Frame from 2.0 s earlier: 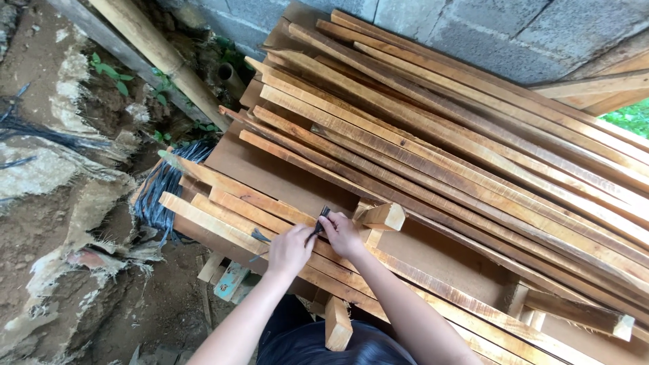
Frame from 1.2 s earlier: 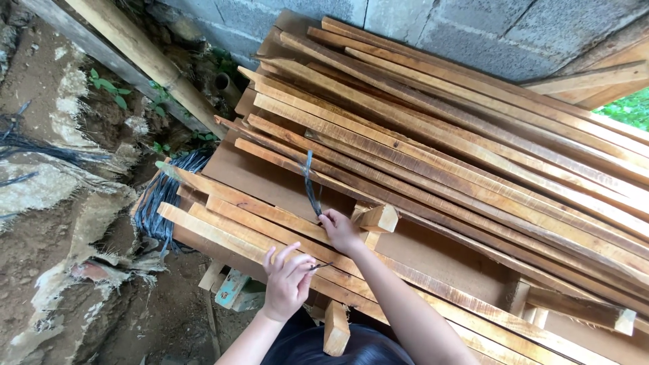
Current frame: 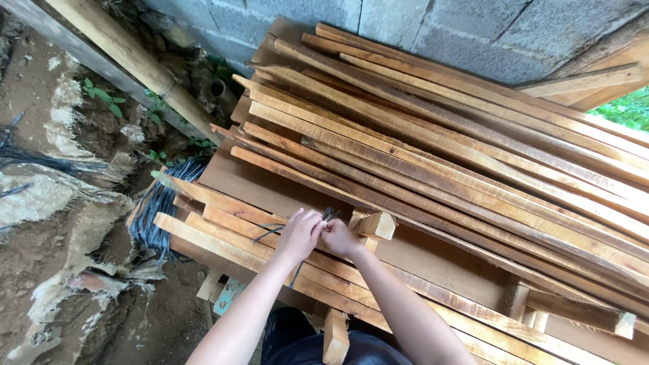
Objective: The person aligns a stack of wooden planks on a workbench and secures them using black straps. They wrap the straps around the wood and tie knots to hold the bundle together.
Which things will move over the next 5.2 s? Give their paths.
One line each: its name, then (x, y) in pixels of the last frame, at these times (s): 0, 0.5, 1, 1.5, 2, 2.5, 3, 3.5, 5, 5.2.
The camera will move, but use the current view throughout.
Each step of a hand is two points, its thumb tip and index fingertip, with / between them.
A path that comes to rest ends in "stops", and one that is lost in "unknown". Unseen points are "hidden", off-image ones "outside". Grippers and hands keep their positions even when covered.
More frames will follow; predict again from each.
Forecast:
left hand: (324, 222)/(318, 227) (322, 219)/(315, 225) (315, 239)/(313, 248) (311, 241)/(311, 248) (313, 233)/(310, 239) (320, 231)/(309, 247) (304, 252)/(300, 272) (321, 240)/(306, 248) (316, 214)/(309, 232) (313, 228)/(306, 245)
right hand: (323, 234)/(319, 238) (315, 230)/(313, 236) (312, 228)/(320, 230) (321, 238)/(318, 241) (318, 239)/(312, 228) (319, 226)/(315, 223) (320, 220)/(318, 227) (324, 213)/(319, 219) stops

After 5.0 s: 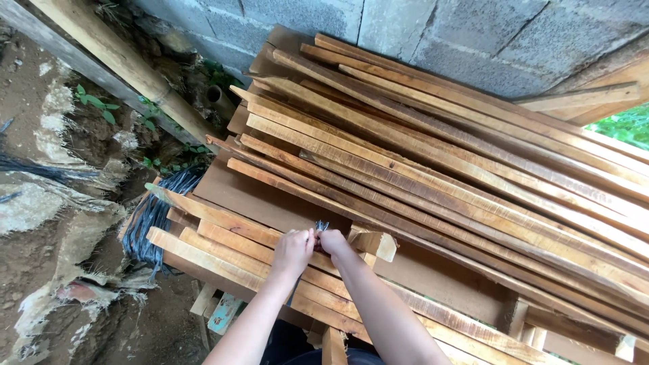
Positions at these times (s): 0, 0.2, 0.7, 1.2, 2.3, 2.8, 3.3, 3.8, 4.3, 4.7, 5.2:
left hand: (313, 230)/(305, 248) (310, 244)/(303, 261) (303, 263)/(303, 280) (299, 262)/(299, 280) (308, 249)/(309, 268) (312, 247)/(313, 261) (312, 253)/(305, 270) (312, 257)/(307, 274) stops
right hand: (318, 229)/(313, 238) (320, 226)/(313, 235) (318, 232)/(314, 237) (319, 234)/(321, 240) (321, 222)/(316, 226) (323, 229)/(315, 235) (319, 232)/(322, 234) (320, 232)/(321, 239) (317, 233)/(313, 238) (322, 222)/(316, 233) (316, 243)/(314, 244)

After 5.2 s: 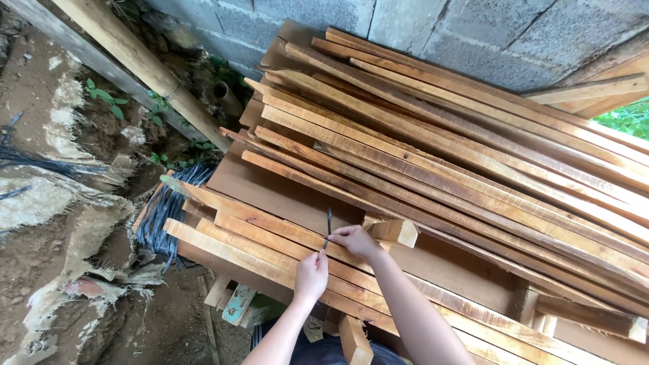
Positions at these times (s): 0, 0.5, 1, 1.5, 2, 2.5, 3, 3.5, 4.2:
left hand: (323, 254)/(324, 269) (324, 255)/(325, 270) (320, 248)/(328, 261) (323, 262)/(326, 274) (306, 247)/(308, 257) (329, 211)/(327, 208) (316, 235)/(317, 234) (325, 227)/(321, 228) (323, 226)/(323, 229)
right hand: (330, 239)/(328, 240) (332, 228)/(327, 235) (329, 229)/(323, 237) (330, 232)/(326, 239) (326, 224)/(322, 228) (321, 227)/(324, 232) (322, 224)/(325, 227) (325, 219)/(328, 225) (325, 232)/(330, 224)

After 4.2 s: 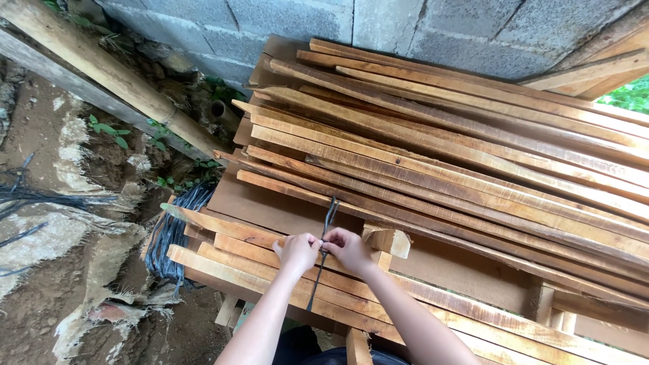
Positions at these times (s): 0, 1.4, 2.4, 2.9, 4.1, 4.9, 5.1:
left hand: (319, 243)/(320, 246) (319, 245)/(319, 246) (329, 248)/(328, 242) (334, 251)/(330, 250) (330, 253)/(330, 253) stops
right hand: (322, 249)/(326, 240) (339, 262)/(344, 266) (331, 238)/(334, 253) (337, 225)/(331, 234) (326, 230)/(321, 240) (330, 224)/(324, 230) (330, 222)/(324, 229)

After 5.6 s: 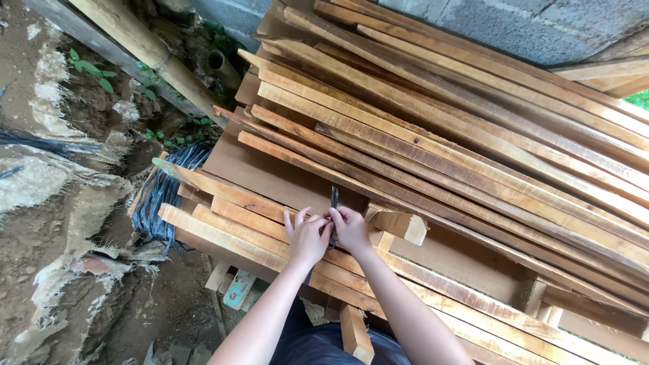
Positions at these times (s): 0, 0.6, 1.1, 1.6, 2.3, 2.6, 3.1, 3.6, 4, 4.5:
black plastic strap: hidden hidden hidden hidden hidden hidden hidden hidden (208, 217) (199, 235)
left hand: (332, 226)/(330, 226) (331, 224)/(329, 225) (298, 226)/(270, 213) (284, 243)/(290, 247) (288, 243)/(285, 247) (282, 254)/(292, 263) (193, 236)/(189, 232) (182, 225)/(184, 223) (177, 225)/(178, 222) (184, 225)/(184, 224)
right hand: (331, 208)/(326, 214) (336, 201)/(331, 209) (321, 209)/(326, 221) (306, 232)/(330, 226) (310, 232)/(323, 217) (303, 225)/(323, 183) (203, 253)/(199, 242) (216, 216)/(222, 231) (199, 217)/(214, 228) (195, 252)/(204, 250)

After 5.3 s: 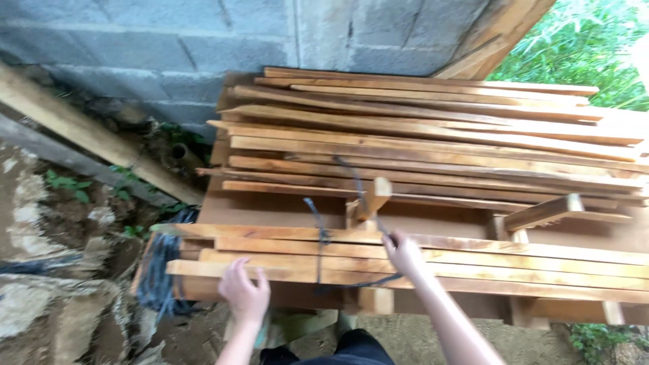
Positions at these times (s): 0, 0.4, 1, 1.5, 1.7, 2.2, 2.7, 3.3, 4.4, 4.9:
black plastic strap: (388, 239) (420, 265) (421, 265) (419, 267) (431, 281) (482, 260) (481, 261) (484, 257) (516, 269) (516, 269)
left hand: (256, 270)/(247, 261) (330, 271)/(307, 248) (335, 272)/(310, 249) (333, 270)/(306, 245) (331, 265)/(301, 238) (471, 302)/(451, 247) (444, 299)/(456, 244) (449, 296)/(458, 241) (517, 251)/(478, 250) (527, 249)/(490, 255)
right hand: (386, 237)/(386, 237) (423, 269)/(428, 265) (420, 273)/(422, 271) (426, 274)/(429, 272) (439, 286)/(443, 283) (495, 266)/(491, 263) (493, 265)/(494, 260) (497, 261)/(497, 256) (516, 274)/(498, 286) (518, 274)/(500, 284)

